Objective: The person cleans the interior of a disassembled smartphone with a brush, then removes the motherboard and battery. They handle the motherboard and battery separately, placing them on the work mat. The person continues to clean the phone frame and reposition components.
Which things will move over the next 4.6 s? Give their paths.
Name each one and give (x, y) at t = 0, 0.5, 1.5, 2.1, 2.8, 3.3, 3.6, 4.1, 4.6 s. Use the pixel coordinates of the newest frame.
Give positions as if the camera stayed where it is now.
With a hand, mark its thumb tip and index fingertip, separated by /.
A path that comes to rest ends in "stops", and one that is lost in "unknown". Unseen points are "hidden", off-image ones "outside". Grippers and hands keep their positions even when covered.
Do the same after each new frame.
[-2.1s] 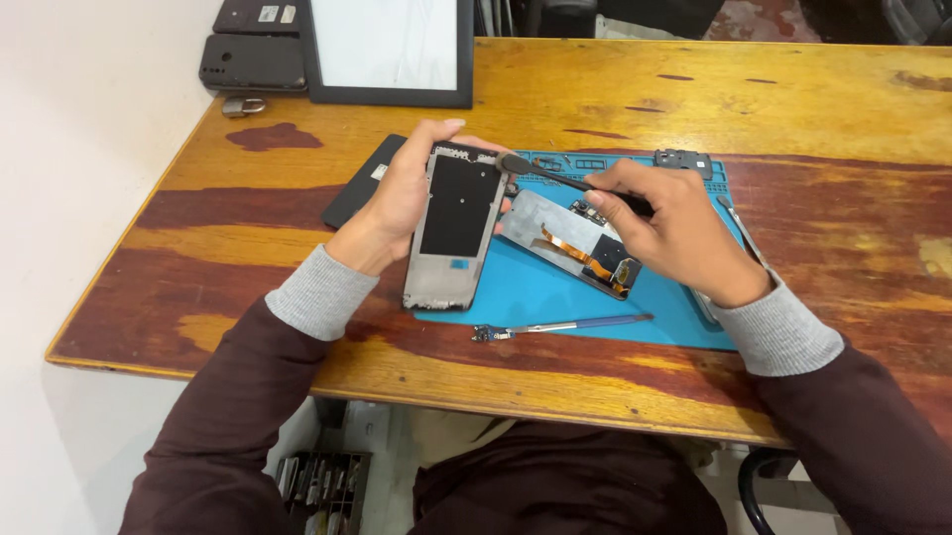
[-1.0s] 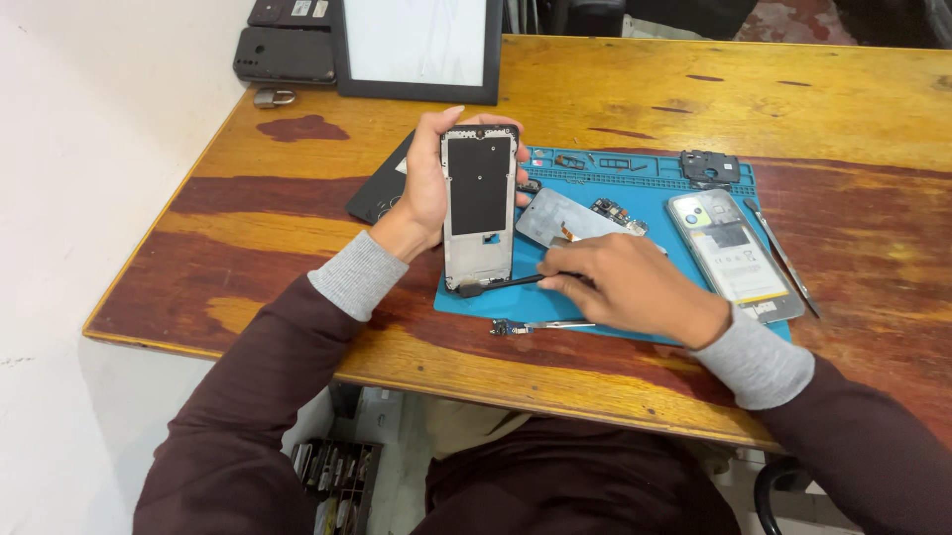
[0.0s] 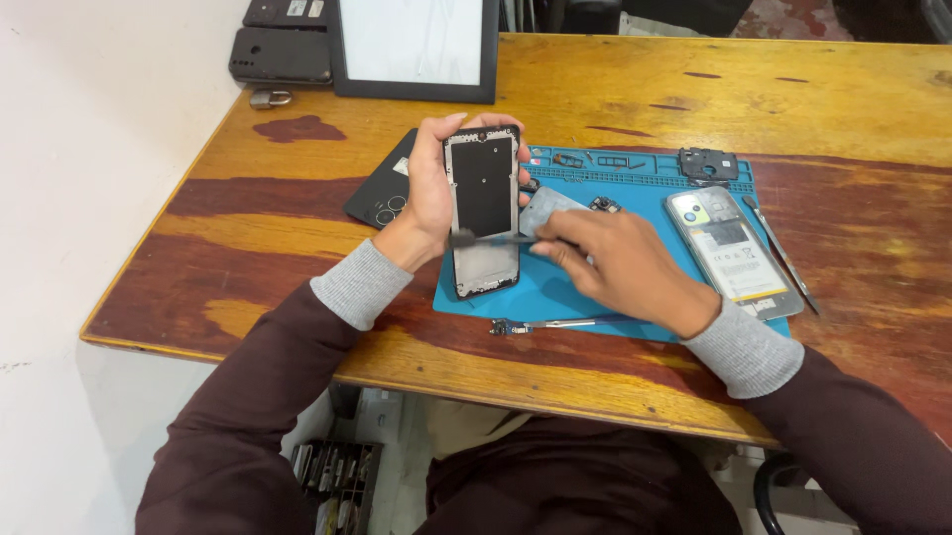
smartphone mid-frame chassis: (483, 211) (484, 210) (484, 210) (499, 224) (506, 232) (499, 225) (502, 224) (492, 220) (497, 217)
black cleaning brush: (515, 238) (537, 281) (511, 284) (518, 253) (535, 211) (592, 177) (586, 174) (591, 177) (586, 243)
left hand: (453, 111)/(517, 126) (453, 116)/(515, 132) (449, 116)/(518, 130) (481, 142)/(543, 151) (423, 122)/(559, 172) (442, 158)/(550, 165) (447, 156)/(552, 161) (454, 115)/(534, 152) (471, 121)/(538, 146)
right hand: (538, 255)/(544, 240) (560, 288)/(566, 282) (536, 289)/(542, 277) (549, 266)/(558, 250) (564, 227)/(582, 210) (608, 191)/(627, 178) (608, 189)/(621, 177) (613, 193)/(628, 189) (612, 254)/(632, 245)

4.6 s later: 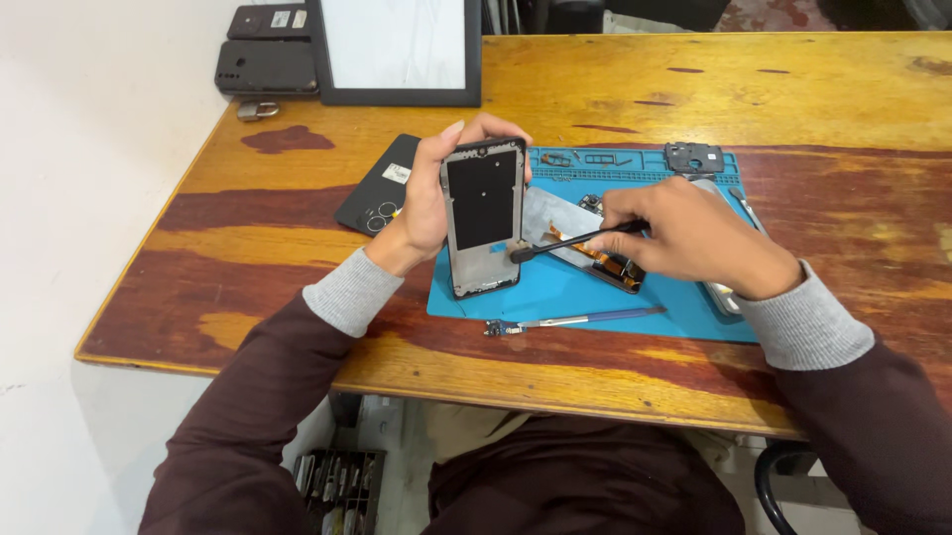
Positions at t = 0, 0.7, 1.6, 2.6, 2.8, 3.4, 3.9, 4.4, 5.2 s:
smartphone mid-frame chassis: (483, 217) (478, 216) (476, 205) (473, 201) (478, 199) (504, 208) (503, 194) (513, 198) (525, 203)
black cleaning brush: (574, 239) (574, 186) (624, 174) (665, 224) stops
phone display panel with orange flex cable: (580, 239) (580, 239) (580, 239) (575, 238) (578, 246) (572, 199) (549, 190) (548, 200) (543, 193)
left hand: (453, 122)/(521, 144) (450, 123)/(518, 137) (427, 100)/(498, 122) (418, 105)/(492, 117) (438, 110)/(486, 115) (457, 109)/(504, 120) (433, 97)/(483, 127) (445, 108)/(488, 131) (462, 130)/(489, 131)
right hand: (601, 249)/(619, 240) (600, 201)/(628, 194) (640, 185)/(645, 169) (562, 267)/(607, 216) (575, 223)/(601, 225) (586, 193)/(593, 184) (565, 235)/(573, 196) (553, 251)/(558, 181) (557, 247)/(561, 175)

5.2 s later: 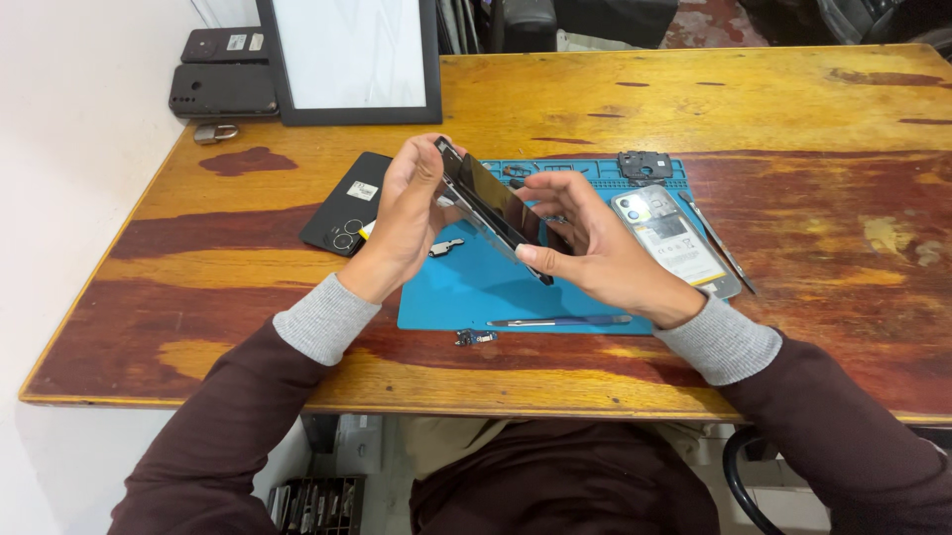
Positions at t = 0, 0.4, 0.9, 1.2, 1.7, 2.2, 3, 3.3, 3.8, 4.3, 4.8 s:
smartphone mid-frame chassis: (491, 215) (503, 227) (504, 234) (504, 234) (505, 234) (502, 234) (502, 233) (497, 227) (485, 199) (510, 177) (531, 172)
phone display panel with orange flex cable: (506, 205) (515, 204) (510, 221) (510, 224) (508, 228) (506, 230) (505, 232) (499, 226) (486, 195) (511, 166) hidden
left hand: (427, 147)/(454, 148) (457, 170)/(472, 156) (466, 182)/(476, 157) (472, 199)/(480, 156) (483, 207)/(479, 159) (483, 209)/(479, 159) (474, 230)/(481, 162) (487, 249)/(475, 158) (427, 201)/(424, 127) (420, 130)/(462, 147) (461, 157)/(473, 154)
right hand: (523, 256)/(524, 188) (524, 256)/(528, 175) (514, 279)/(512, 189) (512, 282)/(507, 187) (507, 285)/(500, 197) (505, 279)/(498, 204) (501, 288)/(493, 200) (499, 283)/(484, 202) (506, 280)/(501, 194) (561, 194)/(555, 175) (579, 169)/(565, 169)

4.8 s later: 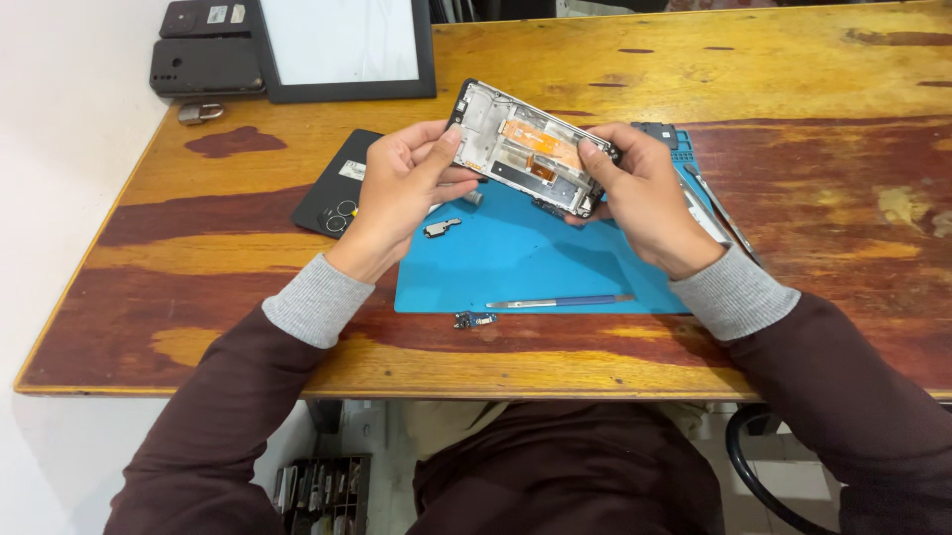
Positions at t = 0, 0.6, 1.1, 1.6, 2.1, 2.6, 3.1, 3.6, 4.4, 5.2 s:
smartphone mid-frame chassis: (531, 149) (456, 178) (410, 154) (454, 190) (481, 211) (484, 217) (490, 223) (487, 225) (486, 216) (487, 216)
blue phone motherboard: (550, 210) (550, 210) (550, 210) (571, 204) (586, 135) (548, 139) (506, 169) (506, 172) (542, 143) (579, 120)
left hand: (457, 133)/(470, 130) (426, 131)/(496, 124) (385, 101)/(448, 110) (431, 137)/(498, 148) (491, 175)/(528, 178) (510, 191)/(532, 196) (522, 210)/(537, 207) (525, 203)/(538, 199) (529, 213)/(530, 207) (521, 199)/(532, 198)
right hand: (583, 144)/(568, 145) (514, 213)/(505, 232) (594, 184)/(605, 178) (574, 234)/(596, 195) (596, 151)/(609, 140) (577, 163)/(572, 137) (552, 186)/(551, 160) (551, 174)/(546, 152) (556, 180)/(568, 121) (602, 136)/(608, 83)

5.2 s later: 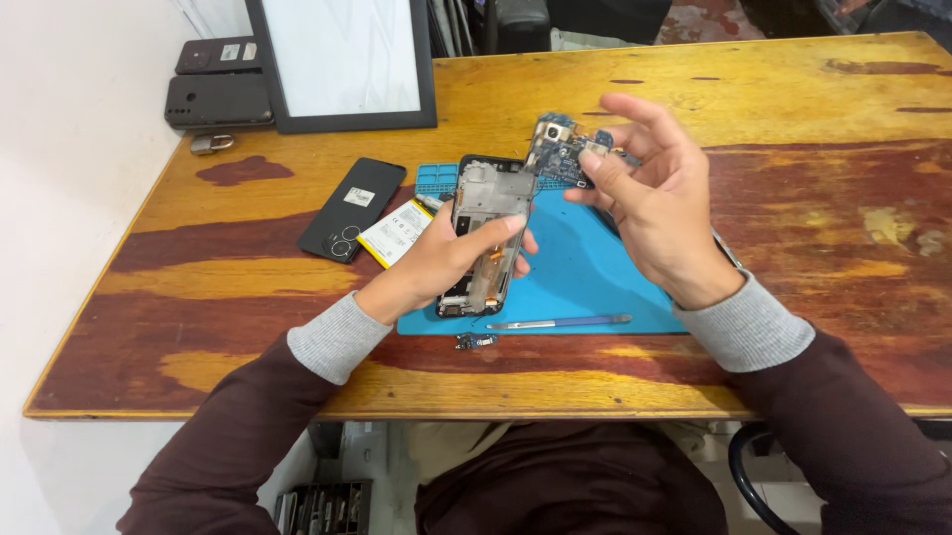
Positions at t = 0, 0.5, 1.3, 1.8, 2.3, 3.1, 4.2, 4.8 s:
smartphone mid-frame chassis: (485, 236) (471, 264) (513, 259) (526, 263) (520, 251) stops
blue phone motherboard: (568, 152) (573, 163) (615, 151) (581, 195) (581, 207) (571, 228) (554, 236) (604, 201)
left hand: (517, 219)/(527, 219) (501, 235)/(487, 218) (560, 241)/(555, 227) (560, 239)/(540, 230) (556, 291)/(556, 285) (552, 269)/(551, 262) (564, 251)/(564, 205) (570, 296)/(570, 279)
right hand: (592, 161)/(597, 112) (592, 163)/(590, 154) (623, 159)/(620, 151) (594, 203)/(590, 192) (593, 204)/(597, 191) (579, 224)/(576, 217) (571, 233)/(556, 214) (617, 187)/(617, 178)

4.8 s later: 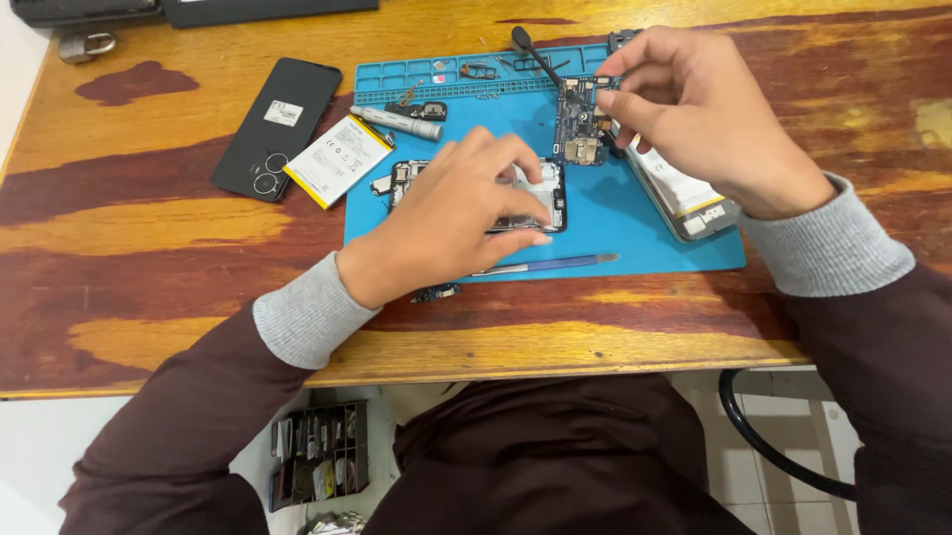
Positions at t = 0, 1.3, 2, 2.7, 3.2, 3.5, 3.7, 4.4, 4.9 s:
blue phone motherboard: (585, 120) (539, 171) stops
left hand: (542, 250)/(541, 229) (534, 228)/(538, 215) (535, 234)/(542, 218) stops
right hand: (601, 101)/(601, 87) (554, 146)/(546, 140) (557, 149)/(547, 144) (559, 148)/(549, 146) stops

